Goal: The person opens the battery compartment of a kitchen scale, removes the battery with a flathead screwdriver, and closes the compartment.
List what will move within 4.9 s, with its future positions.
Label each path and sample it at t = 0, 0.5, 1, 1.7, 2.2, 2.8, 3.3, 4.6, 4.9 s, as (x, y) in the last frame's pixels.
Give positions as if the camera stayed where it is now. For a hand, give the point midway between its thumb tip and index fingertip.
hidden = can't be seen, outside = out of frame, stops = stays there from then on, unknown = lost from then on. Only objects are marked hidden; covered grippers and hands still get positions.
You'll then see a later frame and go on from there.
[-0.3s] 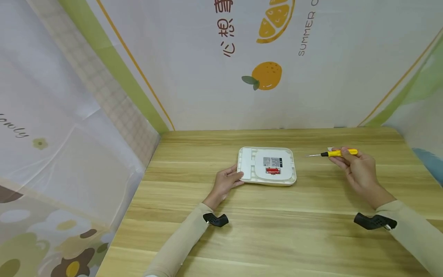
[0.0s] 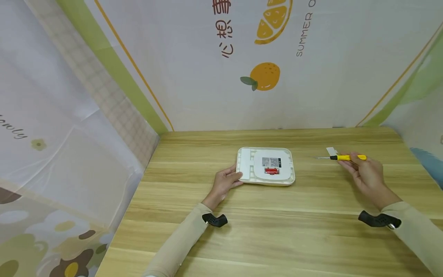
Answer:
yellow-handled screwdriver: (342, 158) (337, 166) (335, 165) (332, 169) stops
right hand: (347, 152) (341, 160) (341, 164) (338, 172) (343, 169) (331, 162) (299, 163) (273, 172) (274, 173)

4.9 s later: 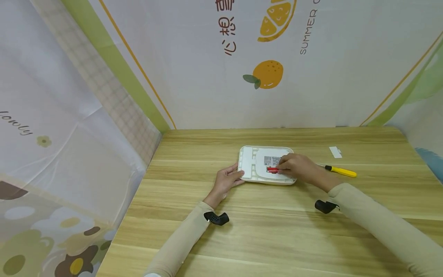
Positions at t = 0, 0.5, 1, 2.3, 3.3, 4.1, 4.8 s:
red battery: (273, 168) (275, 168) (301, 148) (306, 157) stops
right hand: (276, 172) (277, 169) (303, 150) (308, 159) (303, 157) (273, 170) (274, 172)

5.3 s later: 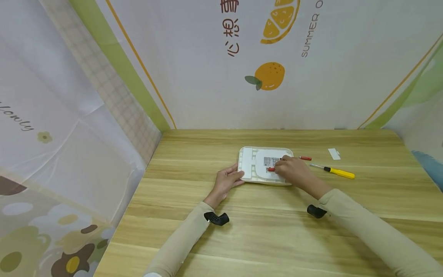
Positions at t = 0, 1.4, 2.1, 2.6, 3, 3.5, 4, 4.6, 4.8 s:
red battery: (273, 169) (308, 148) (308, 152) (308, 153) (309, 149) stops
right hand: (277, 170) (307, 150) (308, 155) (307, 156) (317, 145) (342, 141) (336, 148) stops

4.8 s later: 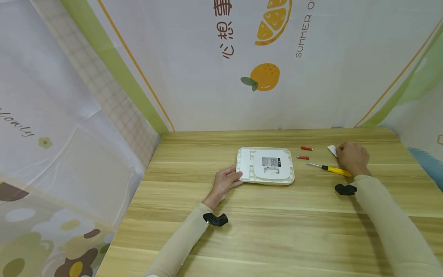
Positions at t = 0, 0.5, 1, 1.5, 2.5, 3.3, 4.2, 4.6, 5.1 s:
white battery cover: (332, 151) (330, 143) (319, 135) (296, 142) (269, 167) (268, 169) (269, 170) stops
right hand: (336, 149) (332, 140) (320, 136) (296, 145) (268, 170) (268, 172) (269, 175) (270, 174) (288, 162)

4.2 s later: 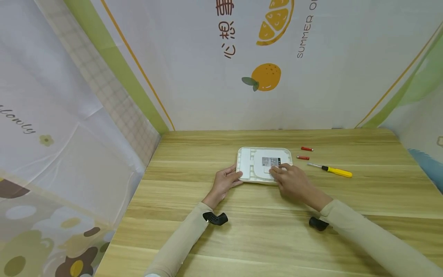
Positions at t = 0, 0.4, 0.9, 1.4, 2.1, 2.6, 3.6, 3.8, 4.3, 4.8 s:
yellow and white kitchen scale: (265, 166) (265, 166) (265, 166) (265, 166) (265, 166) (266, 162) (266, 156) (267, 154) (269, 156) (269, 167)
right hand: (269, 175) (270, 174) (289, 162) (285, 169) (284, 174) (286, 172) (289, 164) (289, 164) (290, 162) (295, 166)

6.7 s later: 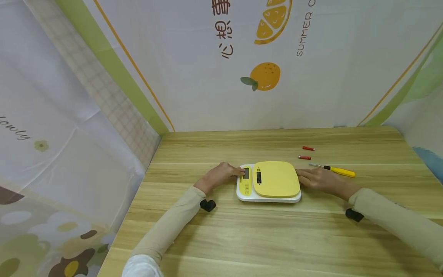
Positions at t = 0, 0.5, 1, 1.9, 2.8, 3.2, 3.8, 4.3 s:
left hand: (239, 178) (239, 180) (239, 180) (238, 169) (240, 176) (240, 177) (236, 182) (237, 189)
right hand: (298, 177) (298, 178) (299, 179) (302, 180) (292, 209) (294, 204) (293, 188) (286, 171)

